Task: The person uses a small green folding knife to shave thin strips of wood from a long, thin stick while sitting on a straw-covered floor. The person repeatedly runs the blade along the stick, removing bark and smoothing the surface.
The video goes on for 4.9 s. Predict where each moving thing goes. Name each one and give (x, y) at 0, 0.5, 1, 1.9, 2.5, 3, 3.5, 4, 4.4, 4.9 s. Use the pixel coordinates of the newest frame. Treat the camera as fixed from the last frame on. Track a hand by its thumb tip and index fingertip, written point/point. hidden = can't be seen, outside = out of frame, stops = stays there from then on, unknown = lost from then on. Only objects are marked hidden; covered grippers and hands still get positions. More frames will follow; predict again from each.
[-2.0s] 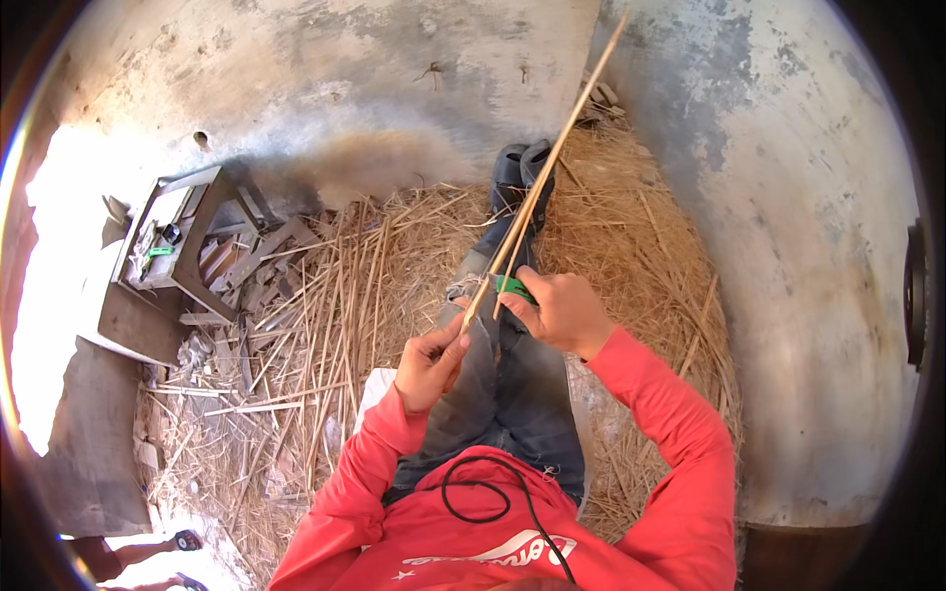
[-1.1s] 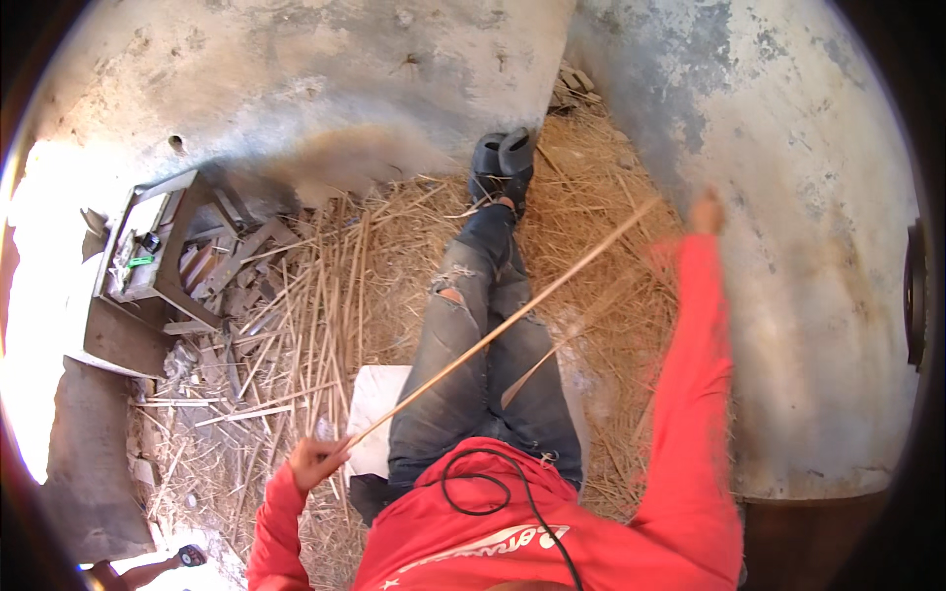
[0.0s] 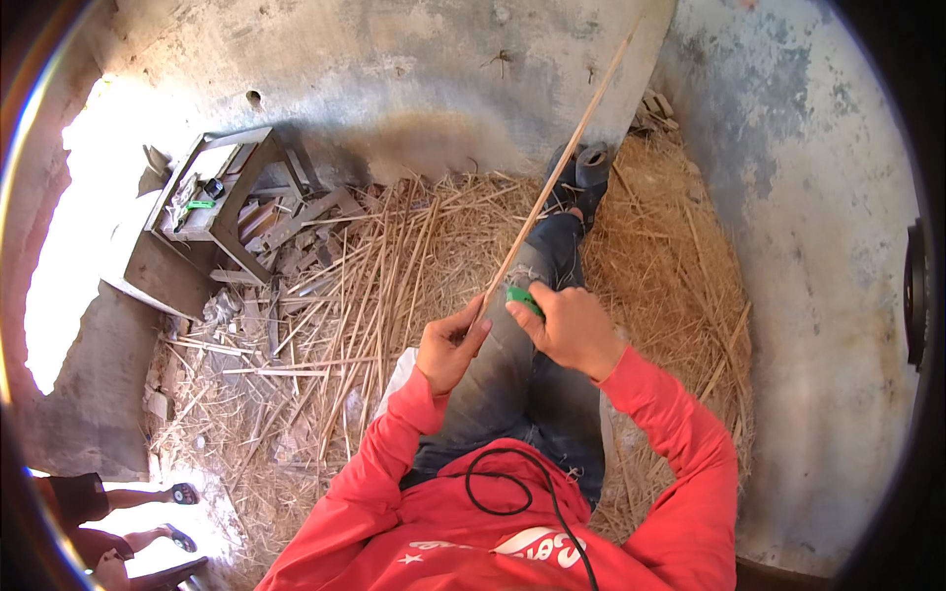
green folding knife: (522, 297) (527, 299) (608, 234) (636, 241) (528, 286) (714, 220) (669, 225) (674, 208) (652, 279) (523, 326)
long thin flat wooden stick: (554, 177) (562, 177) (610, 209) (555, 185) (575, 186) (573, 233) (577, 224) (569, 228) (543, 229) (551, 282)
left hand: (489, 324)/(483, 301) (500, 315)/(494, 294) (504, 338)/(498, 319) (476, 323)/(468, 302) (492, 323)/(489, 300) (441, 377)/(438, 357) (445, 371)/(440, 350) (440, 370)/(438, 349) (439, 363)/(433, 345) (445, 377)/(444, 368)
right hand: (513, 308)/(534, 299) (519, 309)/(543, 306) (597, 235)/(608, 262) (632, 243)/(634, 252) (521, 294)/(544, 290) (712, 208)/(716, 207) (648, 220)/(652, 225) (648, 199)/(651, 218) (646, 284)/(667, 287) (519, 332)/(535, 342)

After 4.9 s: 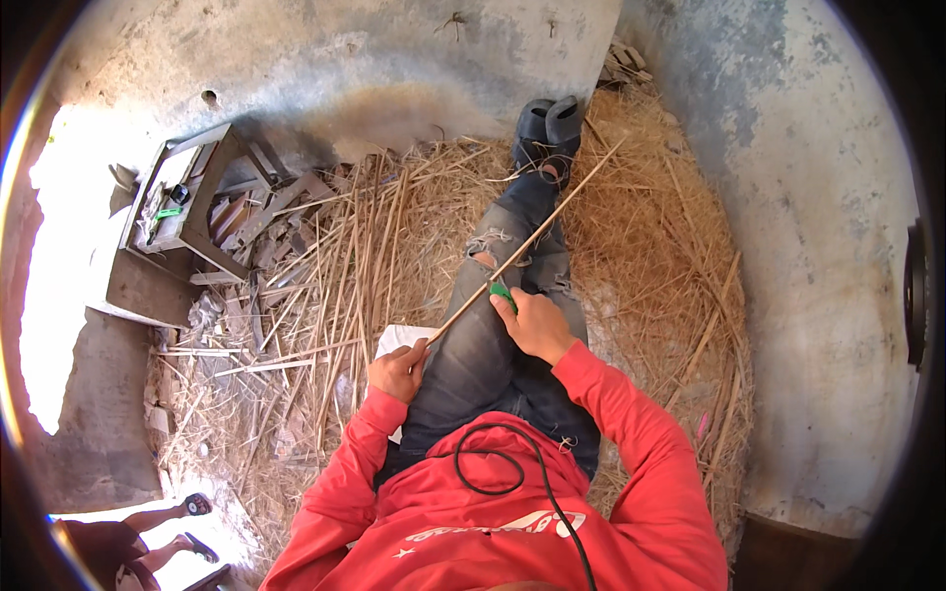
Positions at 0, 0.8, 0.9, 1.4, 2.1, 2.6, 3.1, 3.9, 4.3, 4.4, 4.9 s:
green folding knife: (501, 293) (586, 231) (570, 246) (610, 214) (630, 204) (603, 196) (600, 194) (567, 153) (502, 170) (485, 189) (591, 156)
long thin flat wooden stick: (526, 244) (543, 256) (542, 255) (533, 253) (538, 231) (562, 224) (567, 214) hidden hidden hidden hidden
long thin pointed wooden stick: hidden hidden hidden hidden hidden hidden hidden hidden (300, 321) (329, 249) (564, 134)
left hand: (426, 354)/(425, 344) (406, 346)/(412, 337) (407, 347)/(411, 338) (384, 341)/(391, 333) (386, 348)/(391, 337) (437, 356)/(435, 333) (442, 354)/(436, 335) (280, 476)/(276, 473) (336, 461)/(328, 453) (334, 405)/(326, 394) (504, 306)/(512, 288)
right hand: (497, 299)/(516, 308) (582, 233)/(590, 253) (566, 249)/(577, 262) (601, 217)/(613, 238) (616, 196)/(603, 213) (580, 192)/(563, 200) (578, 190)/(559, 196) (544, 147)/(523, 164) (475, 181)/(468, 195) (459, 197)/(457, 201) (550, 160)/(544, 175)

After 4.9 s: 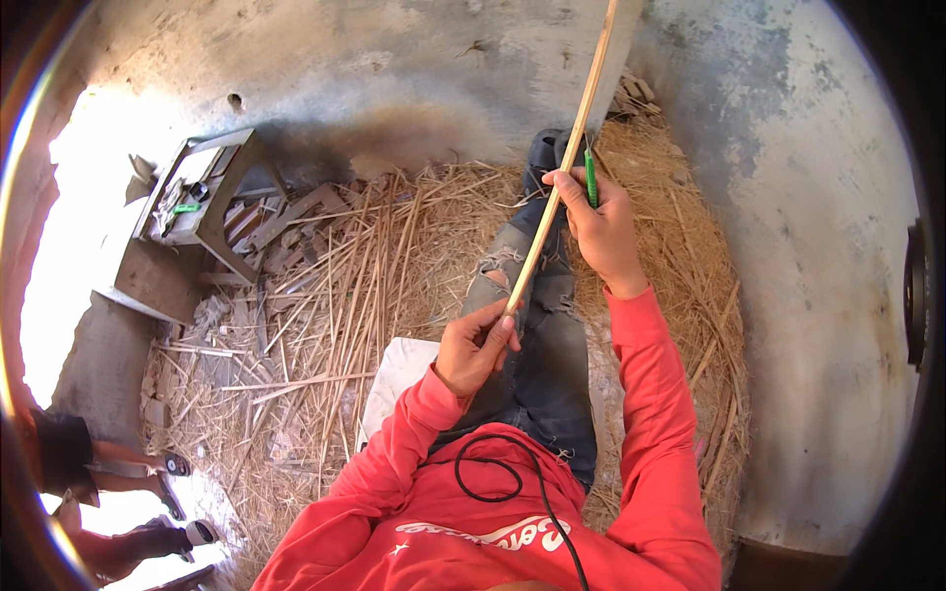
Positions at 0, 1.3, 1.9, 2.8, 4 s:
green folding knife: (591, 180) (701, 135) (624, 100) (701, 171) (665, 152)
long thin pointed wooden stick: (568, 160) (535, 157) (571, 142) (605, 202) (598, 177)
left hand: (507, 318)/(515, 302) (425, 371)/(440, 357) (555, 163)/(570, 156) (561, 241)/(568, 227) (546, 220)/(556, 218)
right hand: (554, 183)/(548, 196) (683, 126)/(668, 146) (602, 95)/(595, 123) (704, 162)/(701, 182) (659, 127)/(647, 148)

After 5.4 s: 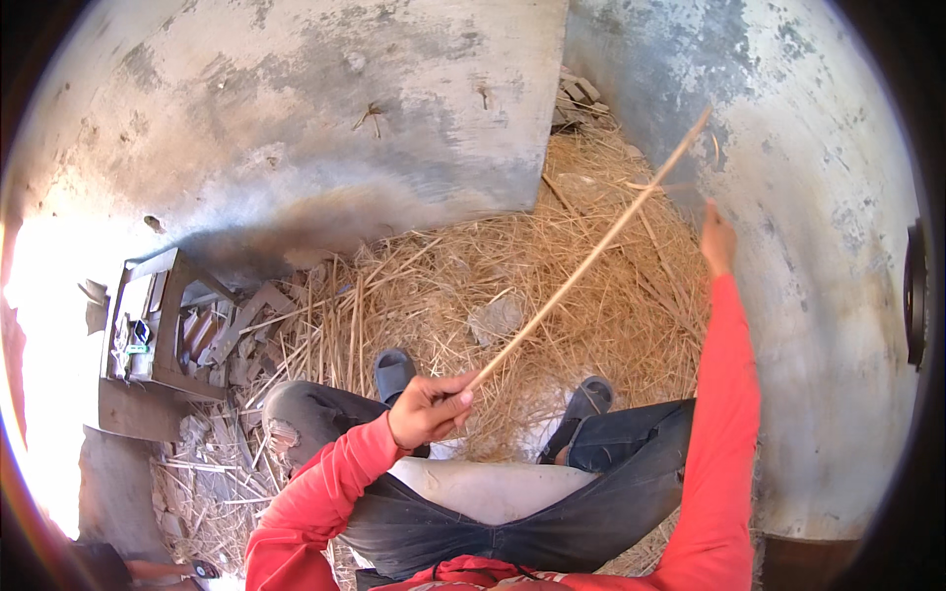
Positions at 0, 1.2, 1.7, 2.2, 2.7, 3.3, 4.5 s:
green folding knife: (712, 219) (492, 338) (543, 294) (595, 245) (610, 239) (628, 232) hidden
long thin pointed wooden stick: (551, 303) (511, 263) (547, 308) (515, 250) (529, 303) (543, 286) (569, 369)
left hand: (467, 390)/(486, 370) (468, 347)/(482, 334) (475, 385)/(491, 364) (465, 353)/(481, 326) (469, 393)/(480, 370) (473, 386)/(490, 358) (482, 425)/(503, 403)
right hand: (699, 200)/(701, 215) (484, 347)/(501, 336) (625, 204)/(622, 208) (594, 249)/(595, 262) (602, 216)/(597, 221) (612, 220)/(593, 243) (710, 202)/(700, 235)

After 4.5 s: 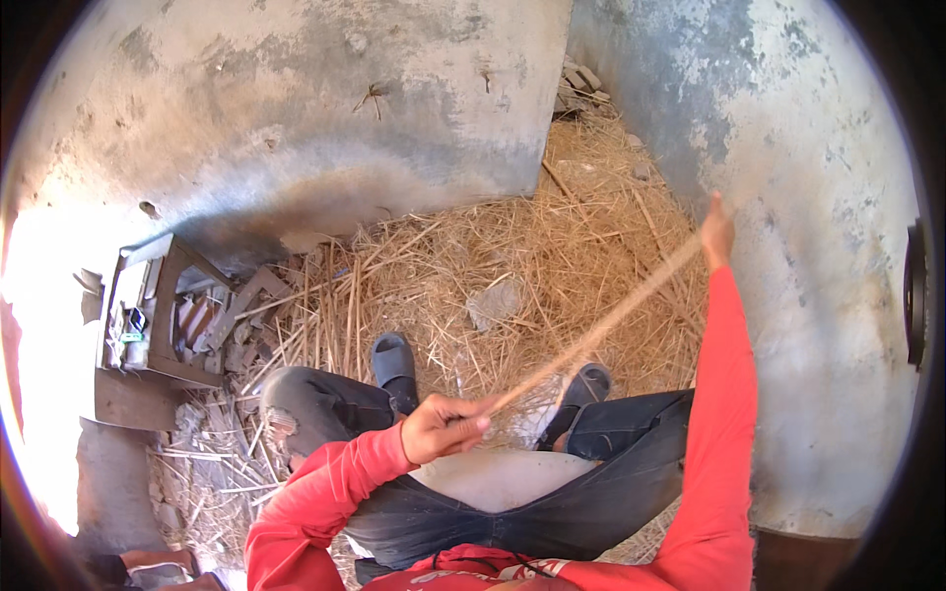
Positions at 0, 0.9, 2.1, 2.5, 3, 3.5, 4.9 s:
green folding knife: hidden (559, 237) (642, 213) (523, 301) (526, 330) (522, 312) (509, 299)
long thin pointed wooden stick: (569, 355) (510, 290) (533, 290) (513, 276) (360, 325) (474, 325) (467, 339)
left hand: (481, 411)/(502, 388) (463, 378)/(477, 353) (471, 374)/(496, 356) (487, 369)/(495, 337) (436, 350)/(444, 310) (472, 348)/(478, 326) (454, 377)/(457, 357)
right hand: (709, 192)/(699, 224) (559, 234)/(566, 245) (627, 204)/(614, 223) (497, 308)/(501, 311) (533, 332)/(526, 317) (516, 324)/(529, 318) (516, 293)/(535, 294)

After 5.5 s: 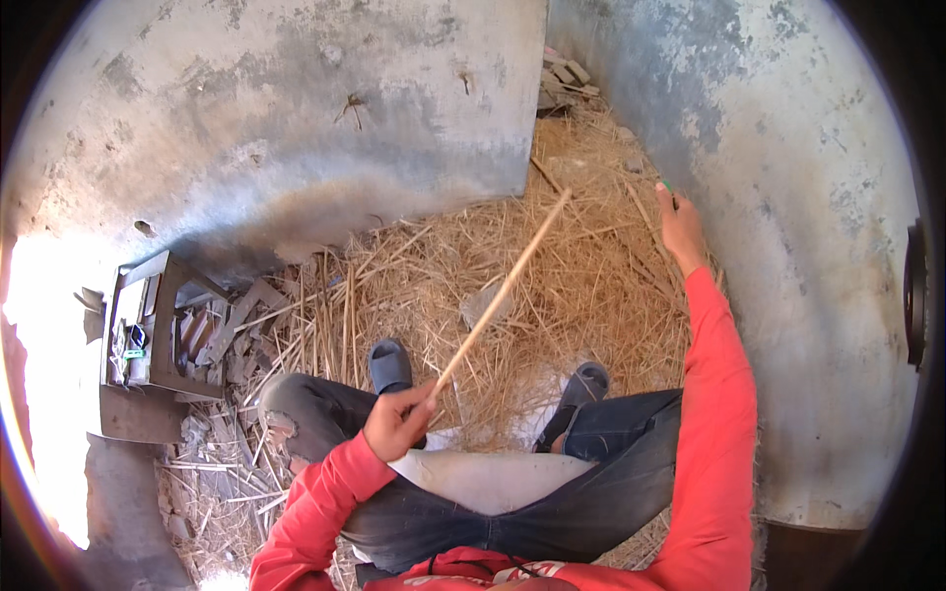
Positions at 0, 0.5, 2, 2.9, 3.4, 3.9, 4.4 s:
green folding knife: (674, 201) (587, 222) (544, 257) (568, 254) (581, 246) (560, 263) (523, 287)
long thin pointed wooden stick: (451, 366) (474, 352) (455, 339) (443, 338) (441, 338) (444, 336) (472, 347)
left hand: (434, 407)/(446, 389) (449, 391)/(467, 375) (447, 376)/(453, 355) (438, 369)/(444, 347) (438, 367)/(443, 343) (435, 364)/(442, 342) (463, 380)/(476, 355)
right hand: (655, 183)/(656, 211) (558, 222)/(555, 247) (530, 265)/(555, 271) (562, 279)/(548, 266) (571, 274)/(556, 267) (556, 292)/(534, 289) (490, 294)/(487, 305)

